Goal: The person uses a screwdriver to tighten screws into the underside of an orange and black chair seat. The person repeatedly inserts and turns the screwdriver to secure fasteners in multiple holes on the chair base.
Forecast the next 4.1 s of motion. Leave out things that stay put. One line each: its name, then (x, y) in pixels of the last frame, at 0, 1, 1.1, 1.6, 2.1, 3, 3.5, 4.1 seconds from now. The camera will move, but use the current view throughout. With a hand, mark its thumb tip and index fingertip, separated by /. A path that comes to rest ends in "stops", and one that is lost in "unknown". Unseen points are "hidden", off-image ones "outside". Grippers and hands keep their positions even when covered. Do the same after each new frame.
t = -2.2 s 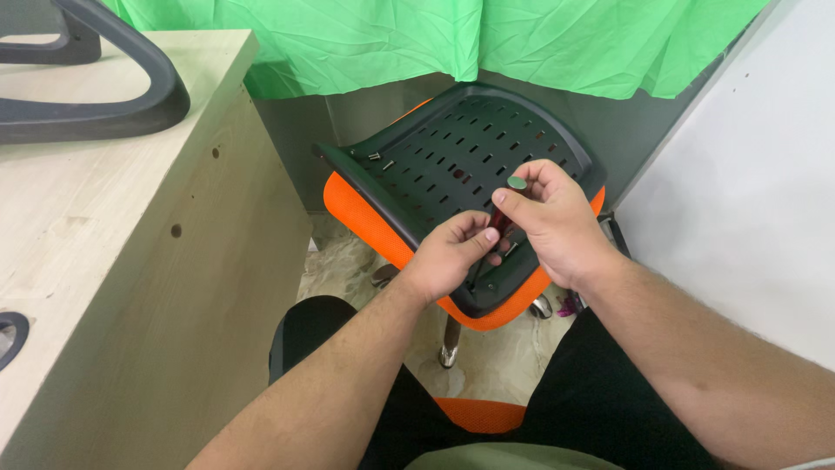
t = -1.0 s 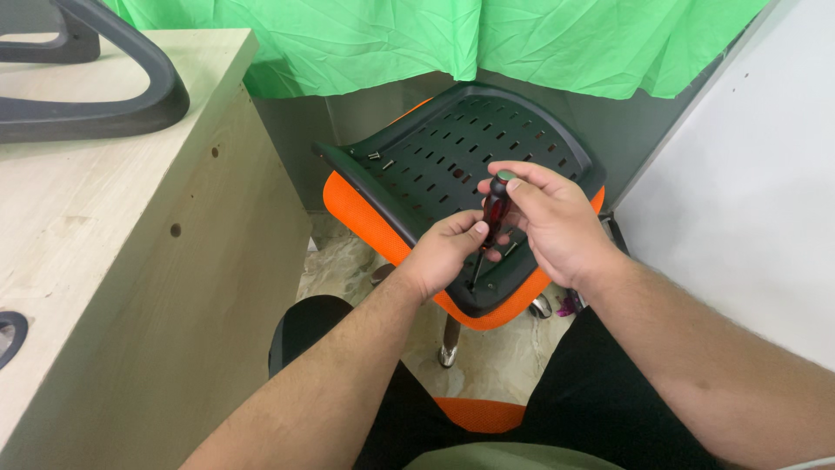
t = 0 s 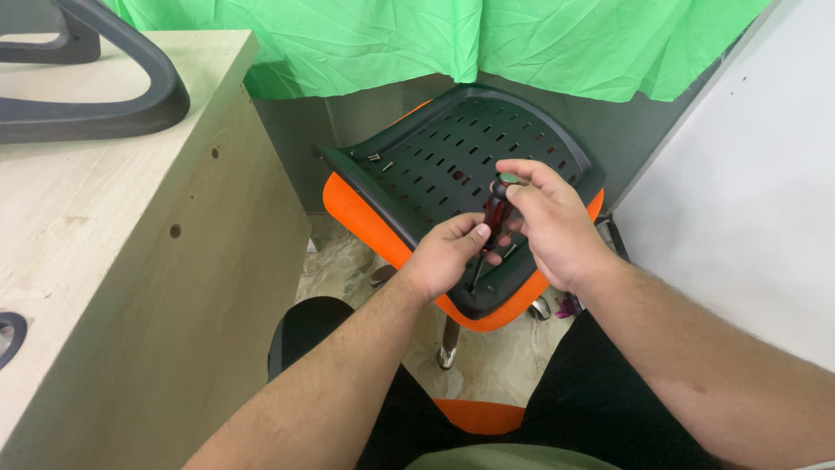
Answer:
red and black screwdriver: (494, 217) (495, 218) (496, 221) (496, 215) (501, 213) (452, 214) (434, 219) (411, 204)
left hand: (489, 226)/(506, 224) (498, 237)/(495, 225) (498, 240)/(495, 230) (484, 224)/(496, 217) (497, 233)/(495, 222) (473, 229)/(457, 213) (452, 223)/(437, 205) (432, 203)/(414, 193)
right hand: (513, 190)/(498, 172) (500, 190)/(498, 179) (498, 194)/(503, 182) (510, 189)/(498, 175) (508, 190)/(506, 163) (506, 236)/(497, 228) (489, 271)/(482, 264) (433, 258)/(430, 239)

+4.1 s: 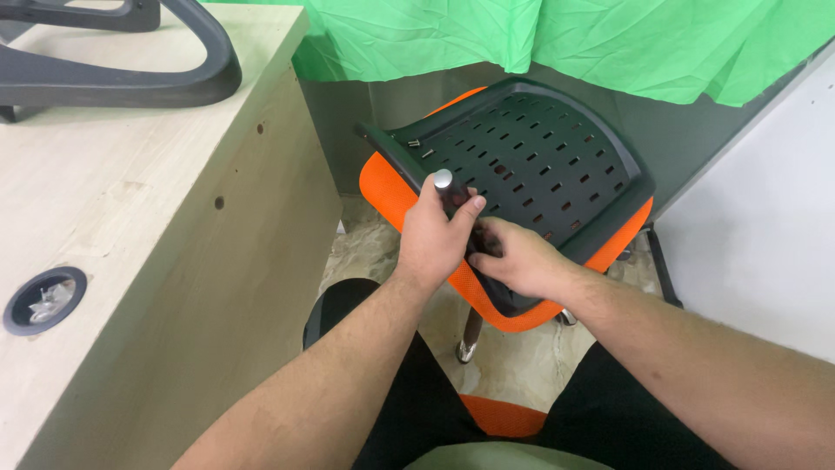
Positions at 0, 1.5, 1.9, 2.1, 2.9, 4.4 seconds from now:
red and black screwdriver: (457, 201) (523, 212) (508, 219) (509, 223) (524, 222) (661, 235)
black perforated plastic chair shell: (506, 180) (525, 188) (532, 185) (535, 186) (525, 190) (555, 194)
orange swivel chair seat: (502, 219) (514, 232) (513, 225) (515, 226) (509, 228) (540, 226)
left hand: (479, 202)/(460, 190) (506, 226)/(502, 187) (460, 222)/(455, 212) (467, 231)/(460, 222) (468, 242)/(462, 241) (643, 232)/(637, 214)
right hand: (472, 257)/(469, 237) (521, 226)/(519, 214) (491, 220)/(483, 197) (502, 224)/(500, 210) (503, 219)/(507, 208) (643, 225)/(655, 217)

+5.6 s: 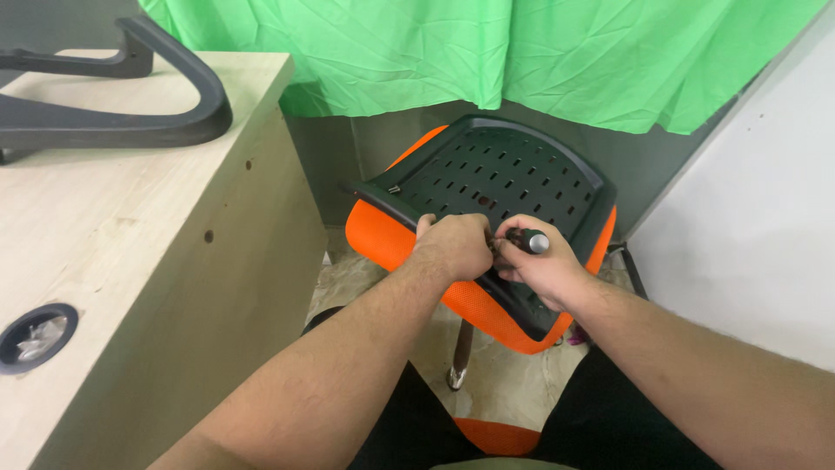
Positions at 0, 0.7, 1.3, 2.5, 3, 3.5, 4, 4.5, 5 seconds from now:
red and black screwdriver: (519, 239) (502, 234) (494, 227) (481, 208) (482, 210) (484, 209) (478, 199) (487, 202) (494, 204)
left hand: (485, 253)/(487, 245) (464, 249)/(472, 244) (464, 242)/(466, 235) (482, 249)/(468, 243) (490, 247)/(475, 245) (479, 244)/(472, 245) (485, 246)/(472, 247) (486, 247)/(477, 249) (490, 248)/(479, 248)
right hand: (497, 244)/(497, 239) (477, 258)/(469, 247) (481, 263)/(472, 267) (511, 311)/(505, 305) (511, 310)/(506, 306) (501, 303)/(516, 307) (505, 305)/(514, 305) (511, 306)/(520, 311) (513, 303)/(521, 307)

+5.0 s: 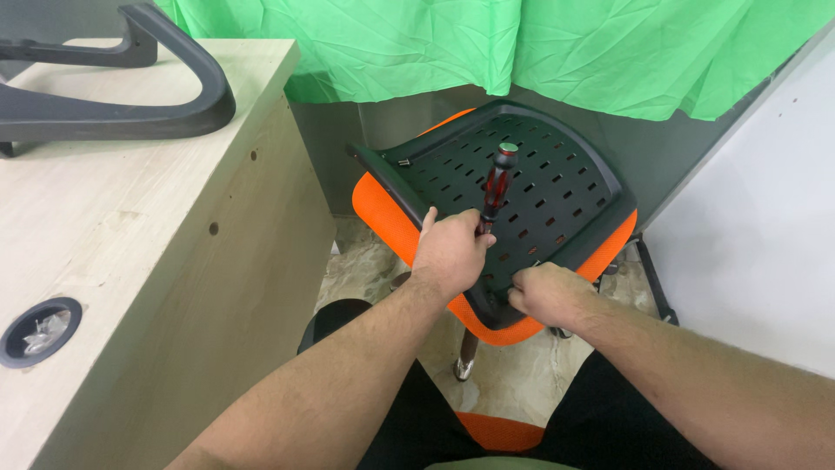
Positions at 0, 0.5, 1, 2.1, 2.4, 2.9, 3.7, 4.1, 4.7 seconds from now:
red and black screwdriver: (494, 192) (544, 218) (588, 231) (572, 236) (566, 237) (560, 233) (547, 241) stops
left hand: (491, 237)/(480, 237) (509, 254)/(506, 251) (511, 309)/(496, 298) (490, 294)/(498, 295) stops
right hand: (514, 292)/(522, 296) (533, 229)/(527, 224) (573, 234)/(595, 216) (560, 247)/(602, 197) (557, 251)/(593, 200) (556, 230)/(578, 191) (556, 226)/(544, 186) (552, 246)/(542, 198) (554, 246)/(550, 207)

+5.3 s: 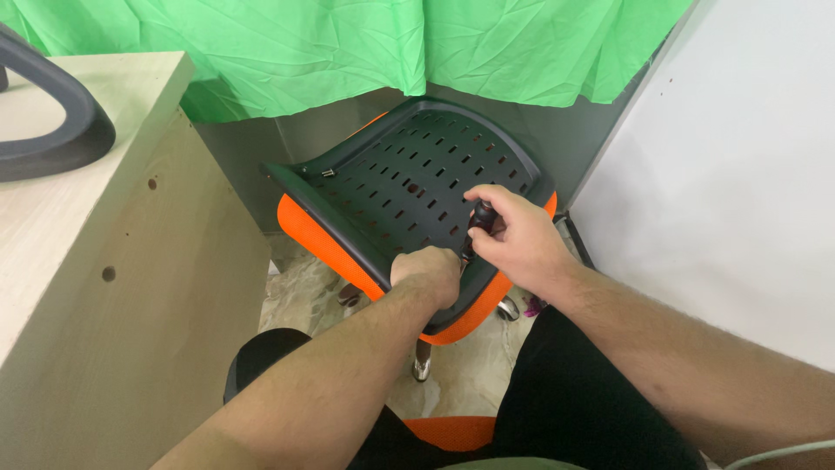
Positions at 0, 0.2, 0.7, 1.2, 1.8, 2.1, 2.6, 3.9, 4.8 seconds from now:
left hand: (442, 283)/(447, 284) (454, 285)/(452, 280) (474, 257)/(466, 229) (475, 247)/(474, 234) (469, 241)/(477, 233) (472, 245)/(477, 236) (469, 253)/(461, 238) (466, 259)/(462, 242) (443, 292)/(446, 281)
right hand: (478, 238)/(473, 204) (480, 221)/(466, 182) (480, 201)/(469, 180) (492, 201)/(474, 189) (490, 204)/(471, 198) (488, 210)/(470, 199) (473, 205)/(474, 196) (472, 218)/(473, 204) (477, 227)/(466, 205)

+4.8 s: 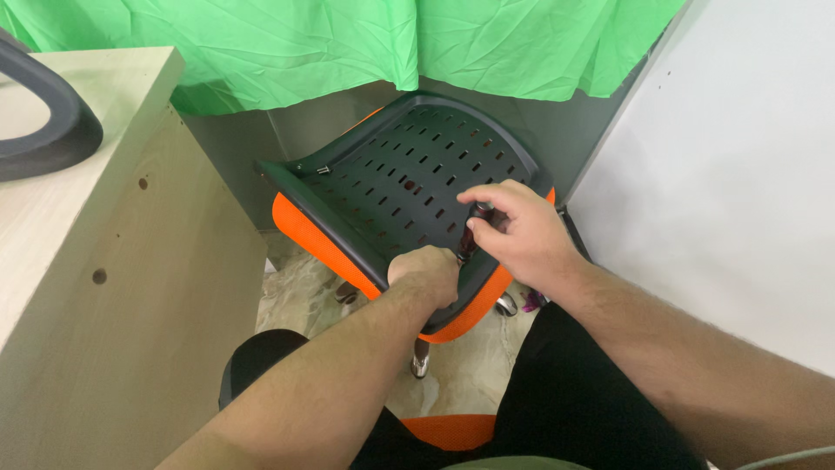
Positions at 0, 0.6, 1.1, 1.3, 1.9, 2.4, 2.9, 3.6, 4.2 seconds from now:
left hand: (442, 292)/(445, 279) (439, 291)/(442, 282) (440, 284)/(444, 280) (436, 283)/(442, 280) (448, 292)/(446, 280) (480, 277)/(464, 245) (470, 253)/(461, 237) (468, 248)/(473, 233) (468, 246)/(476, 232)
right hand: (476, 226)/(465, 203) (481, 222)/(456, 188) (465, 243)/(456, 214) (466, 251)/(460, 220) (471, 233)/(472, 214) (478, 217)/(466, 200) (472, 206)/(469, 206) (486, 201)/(472, 199) (486, 207)/(467, 196)

